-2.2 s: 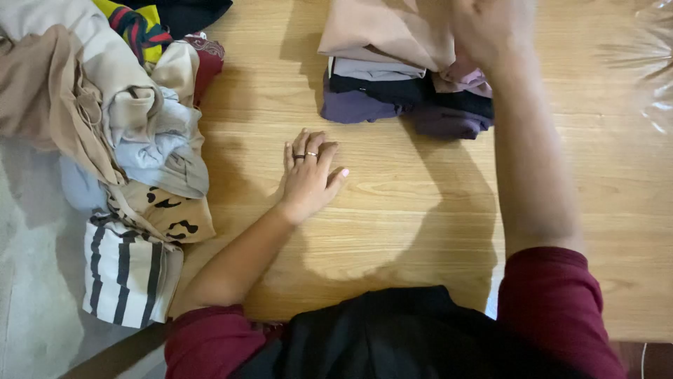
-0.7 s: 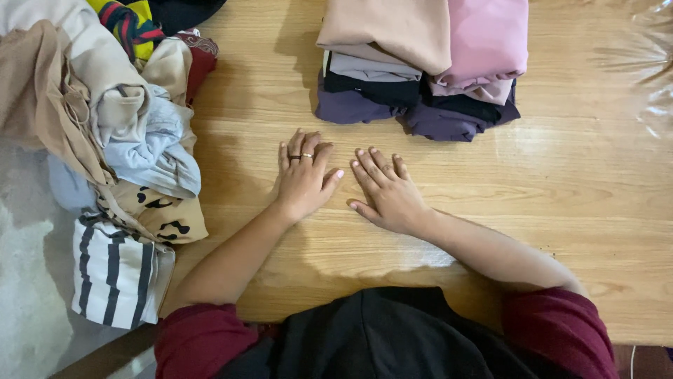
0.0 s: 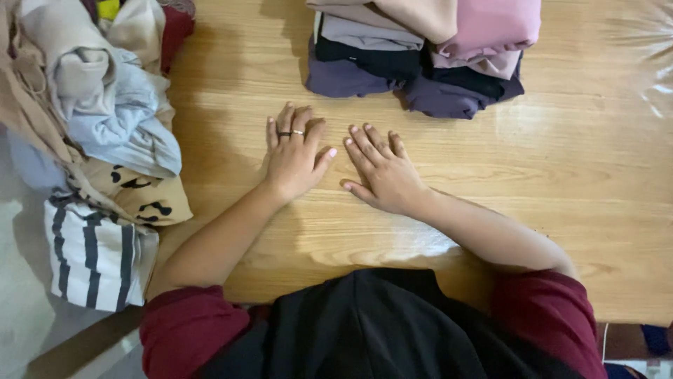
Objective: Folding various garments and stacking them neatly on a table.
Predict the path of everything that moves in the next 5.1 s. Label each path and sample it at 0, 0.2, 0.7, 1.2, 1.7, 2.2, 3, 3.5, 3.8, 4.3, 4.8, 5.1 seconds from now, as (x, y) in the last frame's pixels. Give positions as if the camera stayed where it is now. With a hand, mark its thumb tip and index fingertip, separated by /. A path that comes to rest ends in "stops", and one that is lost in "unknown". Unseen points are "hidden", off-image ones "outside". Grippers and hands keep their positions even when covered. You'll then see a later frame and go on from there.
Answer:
cream folded garment: (65, 37) (65, 37) (80, 51) (322, 141) (313, 148) (309, 137) (322, 128) (329, 133) (325, 143) (315, 144) (251, 105) (221, 57)
left hand: (332, 153)/(323, 125) (334, 155)/(325, 127) (108, 78)/(64, 32) (337, 231)/(344, 202) (302, 170)/(274, 177) (311, 169)/(283, 149) (312, 163)/(285, 143) (317, 176)/(308, 139) (287, 129)/(296, 141) (297, 128)/(276, 105) (228, 131)/(194, 73) (220, 68)/(176, 17)
right hand: (345, 185)/(347, 138) (345, 187)/(347, 139) (347, 186)/(352, 140) (362, 187)/(357, 153) (374, 137)/(369, 124) (328, 153)/(326, 136) (342, 156)/(341, 124) (345, 153)/(344, 130) (343, 149)/(342, 134) (334, 162)/(336, 124) (339, 157)/(333, 115) (335, 154)/(327, 120)

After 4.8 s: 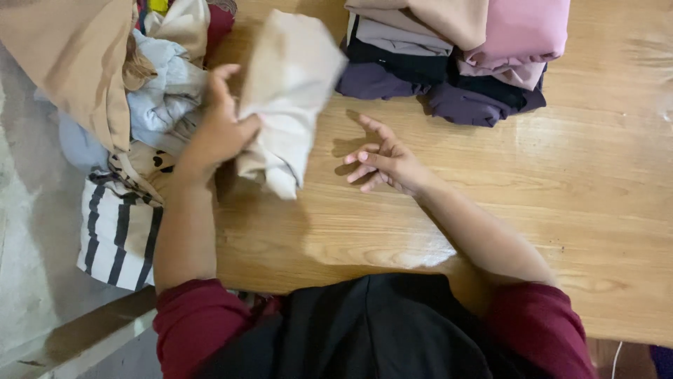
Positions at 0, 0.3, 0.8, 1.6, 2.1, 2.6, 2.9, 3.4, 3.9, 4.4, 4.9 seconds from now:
cream folded garment: (286, 100) (260, 52) (304, 45) (303, 21) (306, 21) (305, 17) (307, 18) (310, 17) (311, 4) stops
light grey garment: (163, 89) (163, 89) (163, 89) (163, 89) (163, 89) (163, 89) (163, 89) (163, 89) (163, 89) (172, 83) (274, 117)
tan brown garment: (79, 61) (79, 61) (79, 61) (79, 61) (79, 61) (79, 61) (79, 61) (79, 61) (79, 61) (79, 61) (230, 37)
left hand: (257, 125)/(229, 67) (253, 63)/(217, 12) (320, 107)/(296, 23) (314, 70)/(321, 65) (289, 98)/(309, 56) (293, 70)/(296, 69) (301, 91)/(300, 83) (314, 76)/(311, 62) (267, 143)/(266, 135) (211, 151)/(194, 123) (361, 155)/(362, 135)
right hand: (363, 155)/(358, 115) (359, 153)/(352, 119) (357, 157)/(345, 134) (355, 157)/(342, 145) (357, 158)/(342, 147) (356, 159)/(341, 148) (356, 157)/(345, 144) (357, 158)/(345, 145) (364, 149)/(352, 135) (370, 142)/(355, 132) (402, 145)/(366, 106)

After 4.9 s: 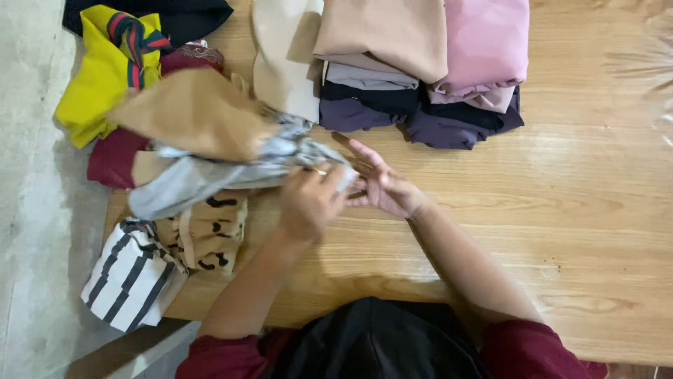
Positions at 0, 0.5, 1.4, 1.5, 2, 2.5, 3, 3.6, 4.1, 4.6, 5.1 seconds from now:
light grey garment: (252, 163) (292, 168) (352, 186) (351, 186) (360, 188) (362, 188) stops
tan brown garment: (195, 114) (226, 108) (205, 109) (183, 103) (201, 112) stops
tan garment with black animal print: (205, 226) (196, 212) (184, 191) (166, 187) (180, 199) stops
left hand: (346, 184)/(346, 166) (391, 213)/(399, 197) (264, 129)/(261, 127) (246, 110)/(233, 106) (332, 159)/(323, 141) (333, 166)/(324, 144) (338, 181)/(320, 181) stops
right hand: (381, 176)/(349, 138) (348, 197)/(346, 147) (383, 188)/(380, 165) (385, 188)/(384, 168) (382, 181)/(393, 174) stops

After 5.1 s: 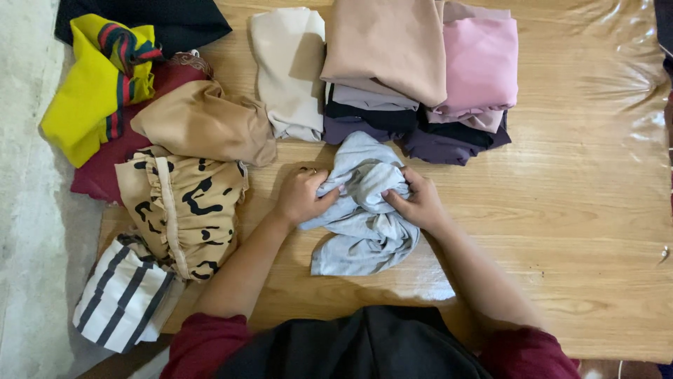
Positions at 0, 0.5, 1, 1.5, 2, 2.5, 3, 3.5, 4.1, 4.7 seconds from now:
left hand: (341, 191)/(321, 191) (340, 189)/(319, 191) (339, 189)/(319, 190) (340, 189)/(321, 186) (341, 189)/(322, 188) (339, 189)/(320, 190) (339, 181)/(329, 153) (342, 182)/(330, 159) stops
right hand: (383, 191)/(392, 184) (382, 192)/(392, 185) (382, 189)/(392, 181) (380, 190)/(390, 182) (382, 190)/(390, 182) (382, 191)/(391, 182) (383, 186)/(387, 167) (382, 191)/(387, 168) (382, 190)/(388, 160) (381, 189)/(388, 153)

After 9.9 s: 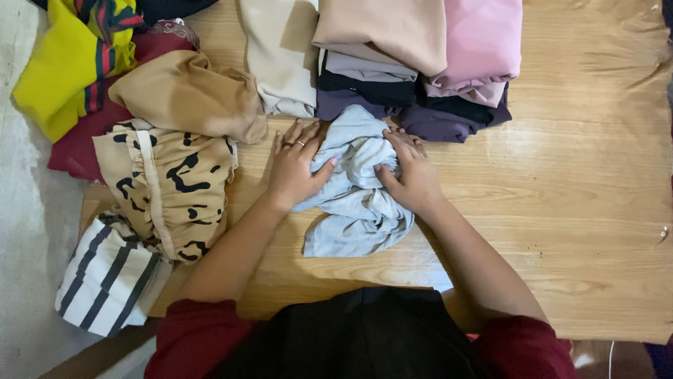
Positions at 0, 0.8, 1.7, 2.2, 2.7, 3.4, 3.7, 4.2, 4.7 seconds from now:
left hand: (336, 161)/(326, 136) (337, 161)/(326, 137) (337, 161)/(326, 136) (337, 162)/(324, 140) (336, 160)/(324, 138) (293, 166)/(281, 161) (292, 175)/(274, 169) (307, 163)/(316, 147) (292, 148)/(280, 124)
right hand: (378, 168)/(384, 133) (377, 168)/(384, 130) (377, 169)/(385, 132) (377, 169)/(384, 131) (380, 166)/(388, 133) (407, 273)/(420, 271) (449, 249)/(447, 243) (380, 158)/(374, 151) (441, 207)/(458, 188)

